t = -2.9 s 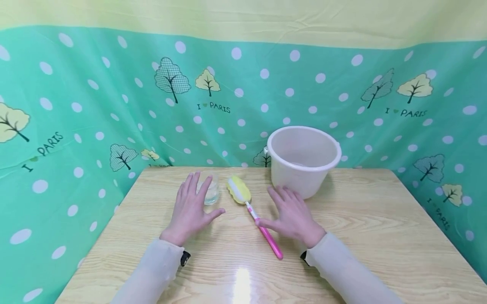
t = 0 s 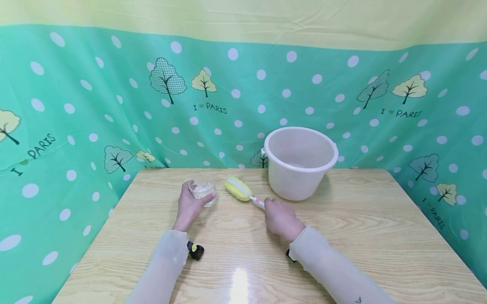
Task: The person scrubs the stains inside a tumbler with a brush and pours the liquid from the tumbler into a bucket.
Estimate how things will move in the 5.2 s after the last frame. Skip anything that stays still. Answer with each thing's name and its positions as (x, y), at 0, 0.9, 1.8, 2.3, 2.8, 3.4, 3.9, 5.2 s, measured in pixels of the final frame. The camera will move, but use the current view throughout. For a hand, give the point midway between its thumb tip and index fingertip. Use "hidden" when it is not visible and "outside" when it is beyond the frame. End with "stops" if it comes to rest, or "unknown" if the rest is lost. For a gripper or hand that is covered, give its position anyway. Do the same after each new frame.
yellow sponge brush with pink handle: (259, 203) (263, 197) (257, 188) (251, 185) (246, 185) (242, 182) (242, 176) (223, 165)
right hand: (267, 216) (266, 204) (260, 195) (255, 192) (251, 191) (245, 186) (245, 175) (222, 166)

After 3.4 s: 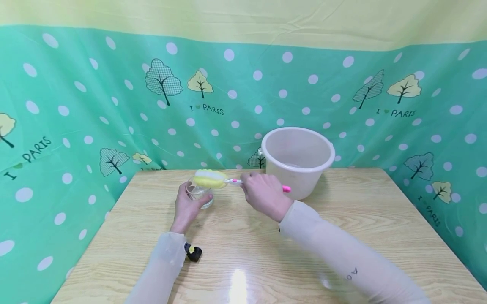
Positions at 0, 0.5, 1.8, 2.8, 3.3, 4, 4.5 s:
yellow sponge brush with pink handle: (240, 182) (239, 177) (220, 166) (211, 162) (210, 164) (205, 166) (195, 168)
right hand: (242, 187) (242, 175) (219, 167) (209, 163) (208, 167) (202, 171) (192, 166)

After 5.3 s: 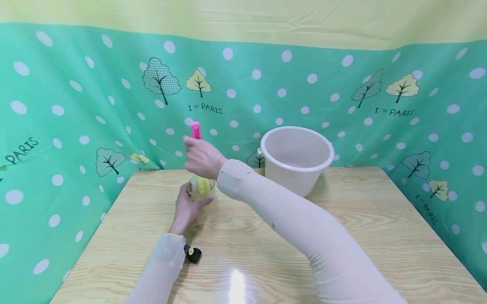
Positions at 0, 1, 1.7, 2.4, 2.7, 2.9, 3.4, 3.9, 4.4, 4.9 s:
right hand: (195, 160) (199, 164) (192, 167) (193, 162) (197, 162) (199, 163) (201, 169) (191, 170) (191, 166) (199, 166)

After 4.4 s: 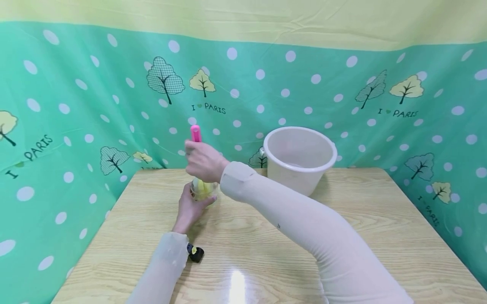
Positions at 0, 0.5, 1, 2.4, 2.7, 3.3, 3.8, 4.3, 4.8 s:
right hand: (195, 166) (203, 166) (206, 168) (201, 165) (204, 166) (205, 169) (199, 170) (199, 167) (206, 167)

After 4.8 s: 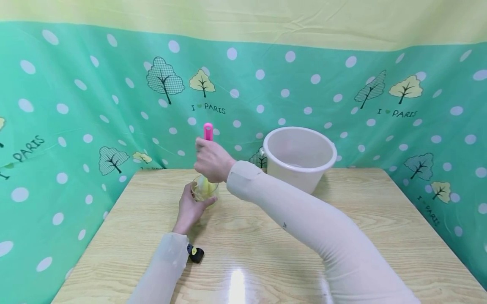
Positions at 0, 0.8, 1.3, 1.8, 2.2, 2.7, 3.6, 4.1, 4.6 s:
yellow sponge brush with pink handle: (207, 162) (202, 163) (195, 166) (199, 163) (205, 163) (206, 163) (197, 166) (200, 164) (204, 164)
right hand: (205, 167) (200, 172) (191, 172) (194, 167) (203, 168) (205, 170) (193, 171) (196, 167) (204, 171)

